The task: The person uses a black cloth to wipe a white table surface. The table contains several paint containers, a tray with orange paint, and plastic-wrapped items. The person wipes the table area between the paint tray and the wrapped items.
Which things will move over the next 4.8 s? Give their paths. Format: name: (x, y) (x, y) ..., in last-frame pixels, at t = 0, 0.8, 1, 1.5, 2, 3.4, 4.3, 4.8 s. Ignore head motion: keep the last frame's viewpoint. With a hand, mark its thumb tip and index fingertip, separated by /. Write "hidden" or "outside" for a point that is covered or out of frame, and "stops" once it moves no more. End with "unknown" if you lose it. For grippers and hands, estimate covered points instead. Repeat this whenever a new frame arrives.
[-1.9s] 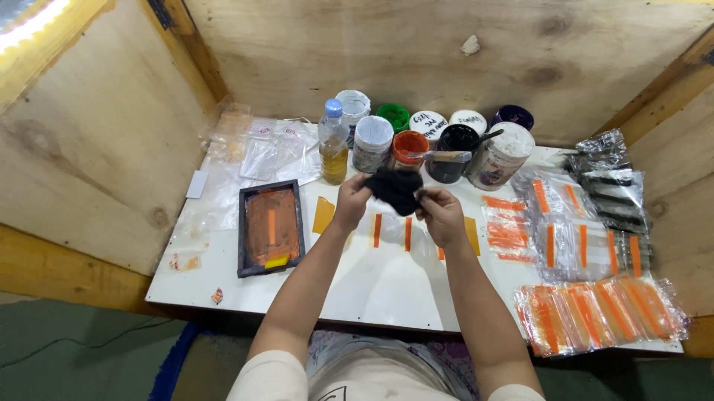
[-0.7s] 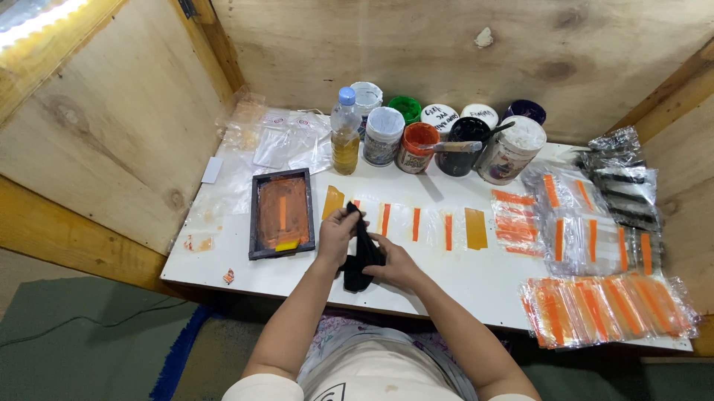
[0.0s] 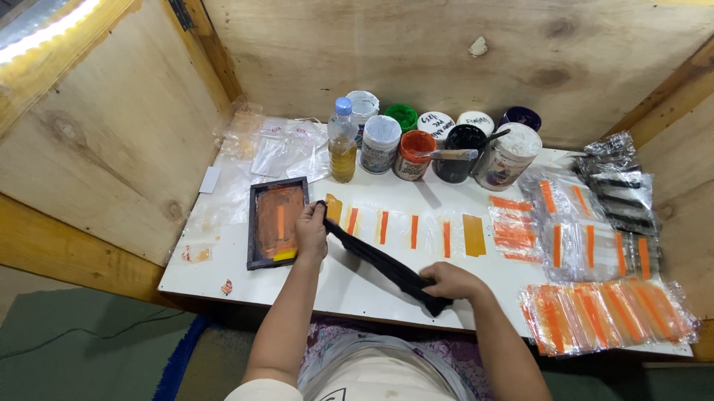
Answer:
black cloth: (386, 265) (395, 279) (390, 285) (392, 283) (388, 283) (407, 292) stops
left hand: (322, 204)/(324, 204) (372, 222)/(372, 220) (372, 215)/(372, 209) (365, 236)/(370, 231) (375, 225)/(374, 217) (396, 251)/(398, 247) (388, 236)/(389, 233) (374, 236)/(379, 230)
right hand: (425, 294)/(420, 290) (415, 288)/(414, 277) (397, 298)/(393, 281) (418, 289)/(402, 281) (416, 298)/(408, 291) (396, 245)/(397, 246) (394, 242)/(391, 235) (389, 270)/(385, 250)

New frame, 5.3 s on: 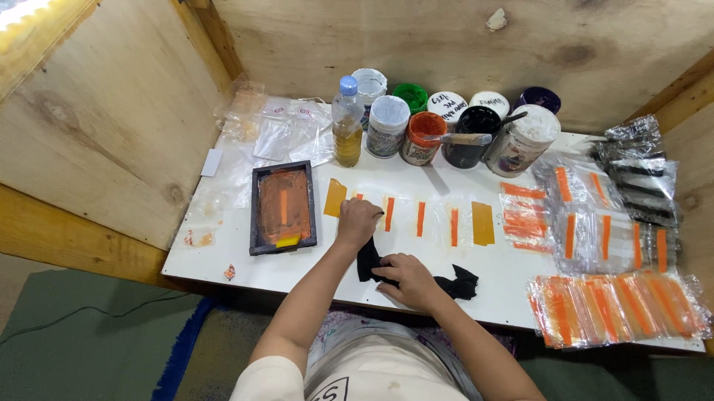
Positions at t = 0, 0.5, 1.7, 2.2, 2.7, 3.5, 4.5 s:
black cloth: (390, 278) (383, 264) (416, 287) stops
left hand: (379, 215)/(381, 214) (381, 196)/(380, 198) (379, 197)/(381, 196) (377, 200)/(381, 201) (366, 198)/(383, 199) (365, 206)/(383, 207) (365, 215)/(380, 217)
right hand: (376, 286)/(372, 272) (379, 271)/(378, 260) (362, 259)/(367, 235) (363, 260)/(365, 239) (367, 258)/(364, 238) (367, 262)/(362, 242) (368, 266)/(362, 251)

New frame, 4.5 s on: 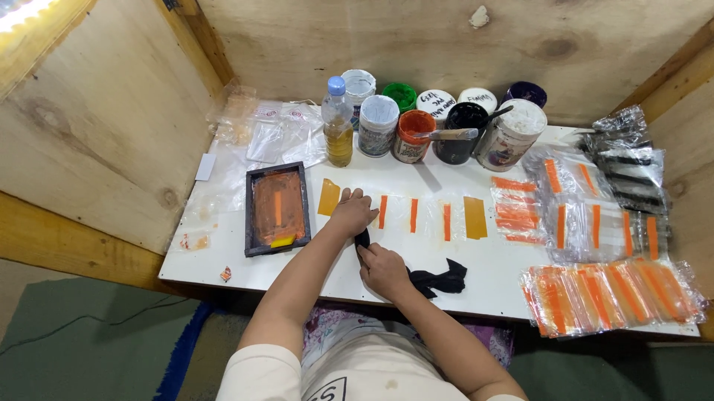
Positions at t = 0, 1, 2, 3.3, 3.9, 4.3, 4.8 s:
black cloth: (417, 280) (419, 278) (445, 274) (440, 265) (506, 245) (435, 175) (421, 185)
left hand: (362, 214)/(376, 216) (366, 227)/(373, 231) (390, 258)/(398, 257) (433, 264)/(437, 256) (407, 256)/(412, 248) (398, 256)/(403, 251) (397, 253)/(402, 249)
right hand: (366, 264)/(359, 250) (365, 264)/(360, 253) (402, 267)/(399, 251) (442, 252)/(448, 240) (489, 242)/(494, 230) (438, 181)/(430, 177) (408, 198)/(394, 193)

